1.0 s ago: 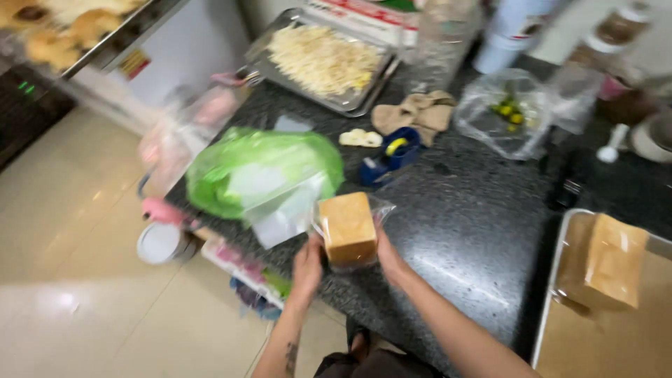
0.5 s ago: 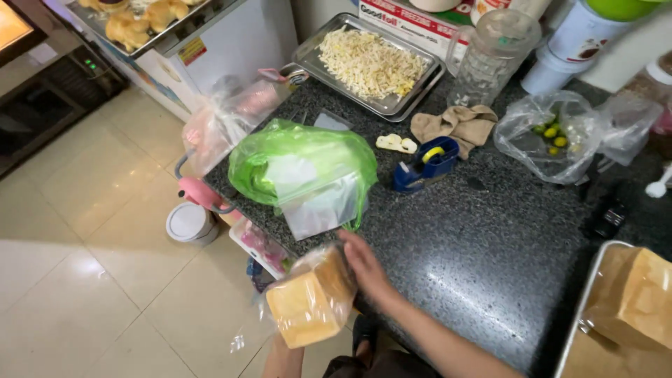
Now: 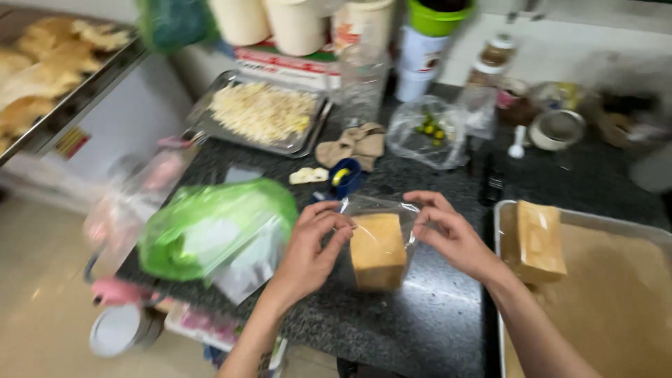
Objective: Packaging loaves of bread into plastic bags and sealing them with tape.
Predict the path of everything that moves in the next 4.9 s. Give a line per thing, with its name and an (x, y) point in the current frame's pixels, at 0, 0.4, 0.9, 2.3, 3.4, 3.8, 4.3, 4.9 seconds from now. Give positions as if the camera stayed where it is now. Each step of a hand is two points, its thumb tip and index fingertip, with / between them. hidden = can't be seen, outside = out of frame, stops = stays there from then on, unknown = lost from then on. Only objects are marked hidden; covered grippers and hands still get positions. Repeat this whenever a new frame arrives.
bread loaf in clear plastic bag: (378, 248) (426, 209) (423, 210) (416, 197) (420, 192) stops
left hand: (348, 231)/(347, 231) (399, 169)/(398, 166) (414, 162)/(402, 162) (405, 158)/(399, 155) (416, 197)/(420, 178) (426, 208)/(424, 184) (432, 213)/(430, 185) (410, 219)/(422, 206)
right hand: (419, 229)/(419, 230) (470, 198)/(473, 192) (450, 185)/(461, 173) (457, 166)/(460, 153) (423, 195)/(449, 190) (451, 159)/(463, 131) (441, 191)/(452, 191) (421, 215)/(424, 197)

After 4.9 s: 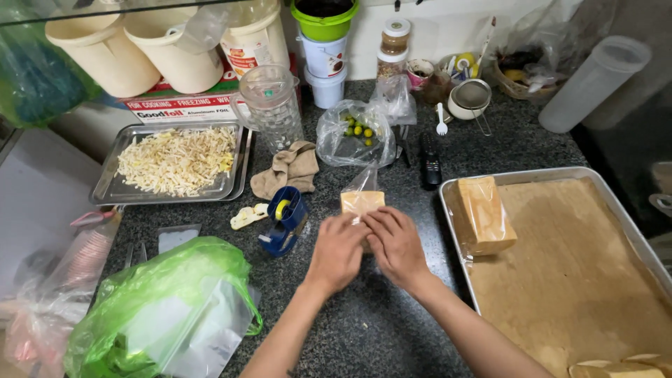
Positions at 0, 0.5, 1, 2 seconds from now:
left hand: (359, 243)/(367, 227) (368, 179)/(368, 173) (369, 197)/(374, 187) (338, 234)/(349, 214)
right hand: (369, 236)/(367, 216) (360, 236)/(361, 222) (350, 243)/(360, 217) (352, 238)/(358, 204)

